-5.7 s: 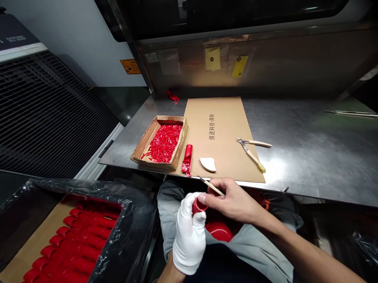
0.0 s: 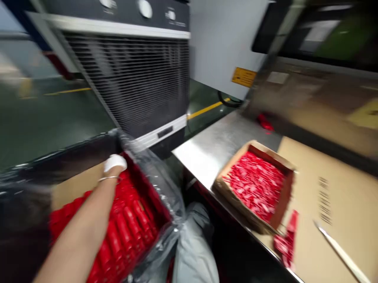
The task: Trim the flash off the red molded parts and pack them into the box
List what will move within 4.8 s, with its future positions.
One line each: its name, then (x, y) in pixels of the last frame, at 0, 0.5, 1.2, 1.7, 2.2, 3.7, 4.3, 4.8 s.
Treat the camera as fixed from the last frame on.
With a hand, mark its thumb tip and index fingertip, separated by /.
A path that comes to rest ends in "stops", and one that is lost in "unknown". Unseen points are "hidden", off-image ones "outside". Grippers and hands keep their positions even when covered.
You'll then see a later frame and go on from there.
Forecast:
red molded plastic part: (288, 240) (288, 240) (284, 257) outside outside outside outside outside
slim utility knife: (344, 255) (344, 255) (344, 255) (343, 251) outside outside outside outside
white wedge sponge: hidden (305, 259) outside outside stops

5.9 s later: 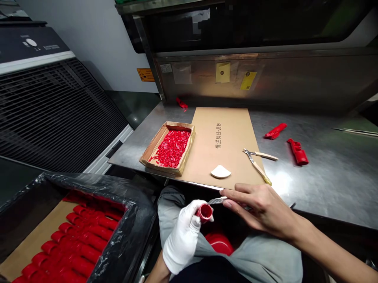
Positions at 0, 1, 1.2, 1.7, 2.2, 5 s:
red molded plastic part: (204, 213) (198, 205) (201, 207) (222, 258) (190, 217) (188, 230)
slim utility knife: (223, 200) (225, 198) (226, 198) (210, 207) (223, 163) (223, 163)
white wedge sponge: (220, 171) (220, 171) (220, 171) (220, 171) (218, 172) (202, 227)
left hand: (200, 216)/(211, 213) (204, 207)/(201, 199) (207, 209)/(207, 201) (228, 240)/(232, 262) (187, 185)/(197, 193) (191, 192)/(191, 216)

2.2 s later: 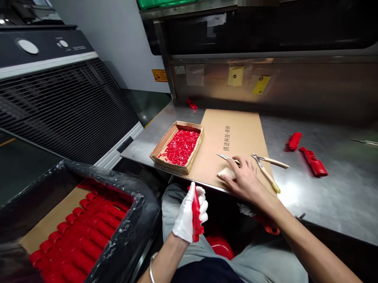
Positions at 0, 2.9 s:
red molded plastic part: (196, 214) (194, 225)
white wedge sponge: (225, 174) (207, 223)
left hand: (194, 183)/(203, 192) (199, 189)/(197, 212)
right hand: (225, 173)/(227, 164) (210, 243)/(192, 225)

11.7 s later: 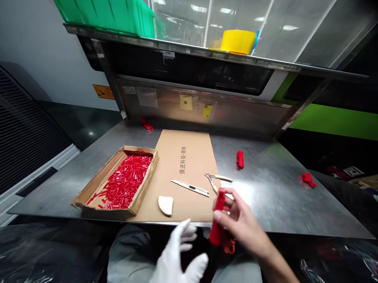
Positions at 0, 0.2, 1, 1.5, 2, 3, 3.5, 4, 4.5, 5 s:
red molded plastic part: (218, 218) (202, 235) outside outside outside outside outside outside outside outside
cream-handled cutting pliers: (216, 181) (216, 181) (215, 195) outside outside outside outside outside stops
left hand: (199, 249)/(187, 224) (211, 240)/(205, 230) (123, 236)/(122, 267) (144, 242)/(144, 245) (151, 248)/(150, 242) (168, 261)/(163, 255) (158, 248)/(152, 249) (158, 252)/(152, 252) (158, 249)/(150, 251) (162, 252)/(155, 252)
right hand: (217, 208)/(218, 192) (204, 231)/(200, 219) (217, 209)/(215, 188) outside/(177, 270) outside outside outside/(171, 277) outside outside outside

